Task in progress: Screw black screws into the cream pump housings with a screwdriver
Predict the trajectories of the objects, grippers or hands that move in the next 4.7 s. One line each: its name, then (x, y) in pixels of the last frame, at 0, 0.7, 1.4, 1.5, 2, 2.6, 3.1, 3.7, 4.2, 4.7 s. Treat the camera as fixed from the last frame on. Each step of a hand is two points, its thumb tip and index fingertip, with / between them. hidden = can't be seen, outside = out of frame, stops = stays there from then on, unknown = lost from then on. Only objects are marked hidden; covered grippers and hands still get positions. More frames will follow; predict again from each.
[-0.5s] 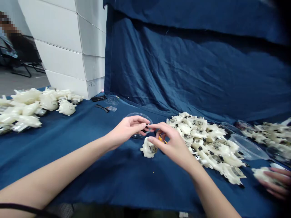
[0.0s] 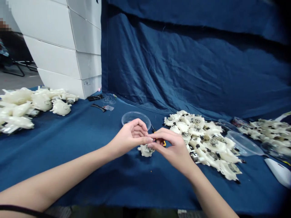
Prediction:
cream pump housing: (146, 150) (149, 146) (138, 151) (136, 151) (127, 155) (139, 137) (140, 146) (130, 151) (124, 143) (119, 134)
orange and black screwdriver: (161, 141) (161, 141) (161, 141) (161, 141) (161, 141) (161, 141) (161, 141) (161, 141) (155, 133) (161, 133)
small black screw: (154, 140) (162, 131) (165, 138) (164, 141) (161, 146) (150, 131) (146, 138) (138, 143) (133, 131) (125, 121)
left hand: (155, 142)/(145, 132) (141, 149)/(151, 144) unknown
right hand: (148, 145)/(146, 137) (167, 132)/(162, 131) (167, 138)/(161, 139) (165, 141)/(161, 142) (161, 148)/(157, 145) (150, 135)/(149, 131) (147, 139)/(145, 135) (141, 144)/(138, 140) (153, 138)/(157, 131) (162, 137)/(158, 124)

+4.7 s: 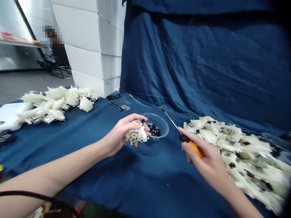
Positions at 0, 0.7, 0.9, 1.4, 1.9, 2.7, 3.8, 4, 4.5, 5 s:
cream pump housing: (136, 134) (141, 130) (140, 130) (139, 129) (141, 131) (140, 133) (139, 132) stops
orange and black screwdriver: (186, 140) (170, 150) (170, 151) (170, 155) (173, 149) (174, 150) (176, 150) (175, 147) (176, 145) (172, 146)
left hand: (144, 125)/(147, 120) (146, 124)/(147, 119) (147, 124)/(147, 119) (147, 128)/(147, 120) (147, 133)/(149, 119) (148, 137)/(151, 120) (147, 135)/(150, 119) (147, 133)/(149, 117) stops
right hand: (185, 145)/(180, 129) (171, 158)/(164, 143) (171, 158)/(164, 143) (170, 159)/(161, 147) (175, 157)/(167, 144) (176, 158)/(169, 144) (180, 157)/(176, 147) (177, 154)/(177, 145) (178, 155)/(177, 144) (175, 156)/(175, 145)

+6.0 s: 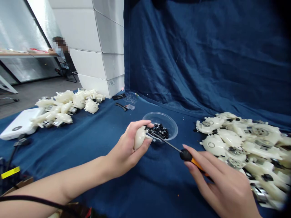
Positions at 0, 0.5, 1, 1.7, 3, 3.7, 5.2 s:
cream pump housing: (141, 137) (140, 138) (140, 139) (138, 141) (141, 140) (140, 145) (141, 143)
orange and black screwdriver: (186, 156) (187, 157) (188, 161) (186, 163) (191, 164) (190, 173) (186, 167)
left hand: (149, 142)/(150, 122) (148, 143)/(149, 121) (148, 145)/(150, 123) (147, 147)/(152, 129) (153, 149)/(156, 126) (150, 155)/(157, 135) (151, 154)/(156, 131)
right hand: (189, 165)/(184, 150) (190, 167)/(186, 153) (189, 167)/(183, 154) (189, 173)/(183, 165) (195, 173)/(188, 154) (189, 166)/(180, 176) (184, 166)/(186, 186)

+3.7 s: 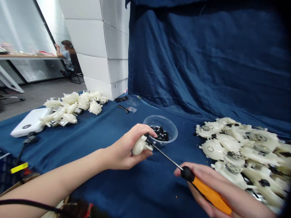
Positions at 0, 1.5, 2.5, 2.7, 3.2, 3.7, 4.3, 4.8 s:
cream pump housing: (141, 145) (143, 144) (142, 147) (142, 146) (143, 147) (144, 141) (143, 160) (140, 170)
orange and black screwdriver: (188, 174) (185, 169) (193, 163) (193, 163) (190, 165) (198, 157) (192, 156) (174, 159)
small black screw: (147, 136) (147, 135) (147, 132) (146, 133) (147, 134) (149, 126) (158, 149) (157, 161)
left hand: (150, 155)/(158, 136) (151, 154)/(157, 133) (156, 155)/(155, 142) (156, 155)/(155, 144) (154, 154)/(155, 140) (148, 133)/(147, 135) (151, 136)/(154, 156) (154, 146)/(151, 165)
right hand: (187, 167)/(179, 177) (182, 168)/(185, 187) (199, 170)/(192, 152) (197, 170)/(190, 152) (194, 170)/(188, 156) (197, 165)/(192, 161) (189, 155)/(183, 157) (150, 166)/(155, 160)

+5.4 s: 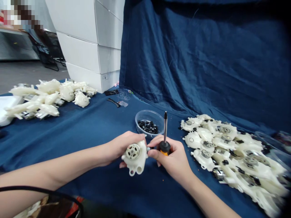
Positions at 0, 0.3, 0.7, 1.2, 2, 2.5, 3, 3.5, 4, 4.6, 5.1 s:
cream pump housing: (135, 156) (135, 152) (140, 151) (159, 131) (256, 132) hidden hidden hidden hidden hidden hidden
cream pump housing: (81, 100) (81, 100) (81, 100) (81, 100) (81, 100) (81, 100) (80, 92) (113, 109) (128, 142) stops
orange and black screwdriver: (165, 147) (164, 146) (169, 146) (187, 135) (288, 140) (249, 127) (177, 126) (174, 126) (174, 125) (180, 126) (183, 135)
small black screw: hidden hidden hidden hidden hidden hidden hidden hidden hidden (159, 121) (168, 130)
left hand: (148, 136)/(143, 156) (146, 131)/(144, 150) (136, 119)/(147, 142) (126, 105)/(133, 119) (133, 110)/(134, 118) (135, 112)/(133, 123) (108, 101)/(101, 96) (112, 114)/(117, 108) (151, 127)/(152, 126) (160, 123)/(157, 122) (168, 132)/(168, 124)
right hand: (146, 157)/(148, 150) (146, 153)/(148, 146) (151, 148)/(152, 145) (173, 132)/(172, 130) (265, 136)/(268, 138) (234, 119)/(225, 121) (171, 126)/(175, 123) (171, 126)/(173, 122) (169, 125)/(171, 122) (176, 125)/(178, 121) (172, 131)/(166, 131)

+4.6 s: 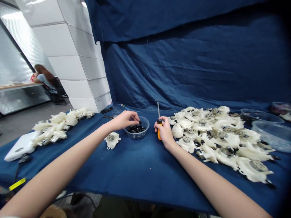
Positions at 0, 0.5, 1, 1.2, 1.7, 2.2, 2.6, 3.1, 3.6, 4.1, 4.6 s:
cream pump housing: (112, 140) (112, 140) (110, 141) (106, 144) (121, 135) (127, 139) (127, 144) (125, 148) (117, 138) (120, 139) (120, 139)
orange and black screwdriver: (160, 122) (155, 128) (154, 129) (154, 130) (153, 132) (151, 135) (148, 139) (146, 142) (155, 147) (154, 147) (153, 148)
small black screw: (140, 122) (143, 127) (143, 129) (142, 129) (140, 132) (139, 136) (138, 138) (133, 134) (128, 129) stops
left hand: (140, 124)/(140, 123) (140, 128)/(142, 122) (113, 138)/(116, 136) (112, 144)/(114, 137) (134, 134)/(132, 129) (138, 145)/(136, 137) (137, 138)/(141, 142) (137, 141)/(138, 145) (128, 128)/(131, 134) stops
right hand: (155, 123)/(158, 119) (144, 127)/(144, 128) (143, 130)/(144, 127) (142, 131)/(143, 129) (140, 135)/(141, 132) (139, 140)/(140, 135) (140, 140)/(137, 138) (137, 144)/(135, 140) (156, 152)/(150, 138) (160, 154)/(147, 141) (159, 155)/(146, 143)

